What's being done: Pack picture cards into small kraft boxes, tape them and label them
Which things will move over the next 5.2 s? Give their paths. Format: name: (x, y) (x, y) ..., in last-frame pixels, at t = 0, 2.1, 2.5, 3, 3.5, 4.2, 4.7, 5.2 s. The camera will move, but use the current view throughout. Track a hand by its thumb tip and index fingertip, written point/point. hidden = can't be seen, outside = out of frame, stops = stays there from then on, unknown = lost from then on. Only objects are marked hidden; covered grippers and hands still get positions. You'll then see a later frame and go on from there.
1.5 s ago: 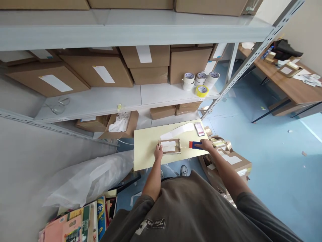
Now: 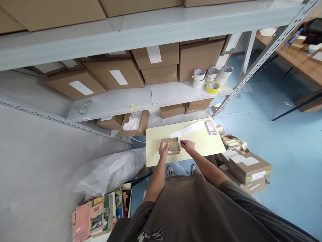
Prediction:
small kraft box: (171, 146) (165, 144) stops
orange and blue tape dispenser: (184, 143) (202, 143) stops
strip of white labels: (187, 130) (187, 130) (187, 130) (190, 127) (189, 129) (191, 125) (197, 123) (195, 127)
left hand: (168, 143)/(165, 142) (163, 152)/(158, 148) (159, 152)/(156, 149) (177, 135)/(177, 130) (177, 135)/(176, 135) (190, 125)/(188, 125) (197, 123)/(194, 123) (200, 118)/(198, 116)
right hand: (182, 144)/(185, 144) (170, 151)/(169, 147) (181, 143)/(182, 138) (187, 136)/(185, 130) (185, 138)/(184, 132) (199, 121)/(201, 124) (211, 120)/(211, 122) (210, 120)/(209, 120)

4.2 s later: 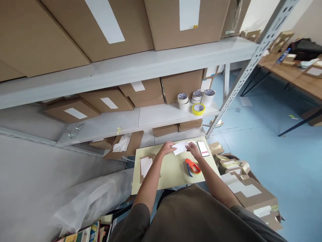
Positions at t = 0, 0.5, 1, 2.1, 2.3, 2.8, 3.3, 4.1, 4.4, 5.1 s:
strip of white labels: (181, 147) (189, 145) (188, 148) stops
white adhesive label: hidden hidden hidden (145, 158) (146, 159) (150, 165) (154, 163) (163, 160) (165, 160) (169, 156)
left hand: (177, 149)/(175, 148) (184, 147)/(182, 147) (187, 141)/(186, 139) (146, 163)/(148, 160) (147, 164)/(148, 161) (151, 164)/(148, 159) (155, 166)/(155, 164) (164, 162)/(165, 160) (167, 161)/(168, 160) (167, 158)/(169, 156)
right hand: (186, 145)/(189, 147) (197, 144)/(199, 146) (197, 144)/(197, 144) (155, 165)/(156, 166) (156, 166)/(157, 167) (155, 166)/(157, 167) (154, 165)/(155, 166) (163, 161)/(164, 163) (167, 159)/(167, 162) (170, 159)/(171, 161)

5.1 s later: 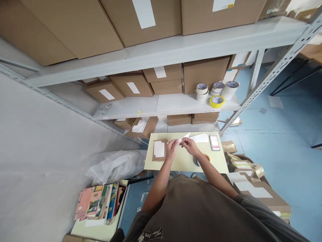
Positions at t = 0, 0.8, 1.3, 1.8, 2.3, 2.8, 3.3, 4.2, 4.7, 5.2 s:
small kraft box: (159, 150) (159, 150) (159, 150) (159, 150) (159, 150) (159, 150) (159, 150) (162, 149) (160, 150) (169, 147)
white adhesive label: (181, 140) (167, 131) (142, 136) (122, 143) (153, 143) (159, 145) (163, 147) (161, 147) hidden hidden
label backing paper: hidden (183, 137) (152, 128) (129, 127) hidden hidden hidden hidden hidden hidden
left hand: (178, 140)/(180, 140) (162, 132)/(163, 134) (137, 138)/(140, 139) (121, 145)/(125, 145) (156, 152)/(156, 148) (157, 150)/(155, 150) (159, 151)/(159, 150) (159, 149)/(157, 142) unknown
right hand: (181, 142)/(181, 144) (190, 136)/(193, 140) (152, 132)/(156, 132) (133, 129)/(137, 129) (153, 144)/(156, 146) (161, 148)/(163, 149) (167, 150)/(168, 149) (165, 156)/(168, 151) (158, 154)/(159, 148) (165, 155)/(167, 149)

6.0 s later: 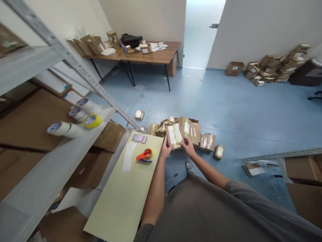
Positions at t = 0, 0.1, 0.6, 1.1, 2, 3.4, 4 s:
small kraft box: (174, 135) (180, 132) (215, 131) (209, 140) (209, 140) (209, 140) hidden
orange and blue tape dispenser: (145, 157) (145, 157) (145, 157) (145, 157) (145, 157) (149, 155) (119, 160)
left hand: (174, 145)/(165, 134) (181, 141)/(173, 130) (222, 132)/(216, 122) (214, 130)/(207, 124) (141, 153)/(135, 148) (142, 168)/(138, 166) (105, 174)/(105, 169)
right hand: (181, 143)/(181, 138) (188, 139)/(188, 134) (228, 133)/(229, 130) (232, 133)/(232, 130) (151, 142)/(150, 135) (150, 159)/(148, 156) (123, 165)/(123, 159)

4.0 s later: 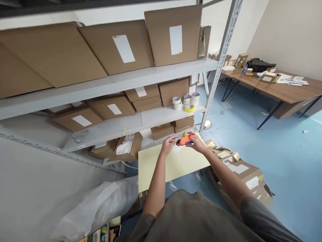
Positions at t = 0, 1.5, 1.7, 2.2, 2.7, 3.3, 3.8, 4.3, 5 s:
orange and blue tape dispenser: (185, 140) (166, 123) (166, 117) (165, 115) stops
left hand: (177, 139)/(177, 137) (145, 137)/(134, 131) (146, 134)/(137, 127) (149, 133)/(145, 129) (144, 146)/(141, 144) (109, 222)/(105, 219) outside outside outside
right hand: (185, 145)/(188, 142) (167, 128)/(167, 123) (167, 120)/(166, 116) (166, 117)/(164, 113) (162, 135)/(159, 131) (131, 184)/(127, 182) outside outside outside

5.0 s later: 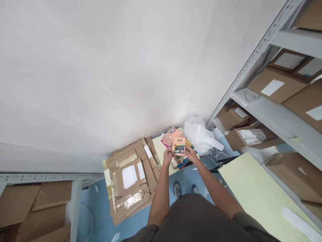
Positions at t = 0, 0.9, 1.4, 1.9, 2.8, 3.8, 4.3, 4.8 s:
pink picture card pack: (179, 146) (316, 200) outside outside outside (275, 197) (271, 190) (250, 158)
left hand: (175, 150)/(174, 150) (309, 200)/(298, 189) outside unknown
right hand: (183, 150)/(183, 146) outside outside outside outside (295, 221)/(289, 216) (270, 193)/(266, 192) unknown

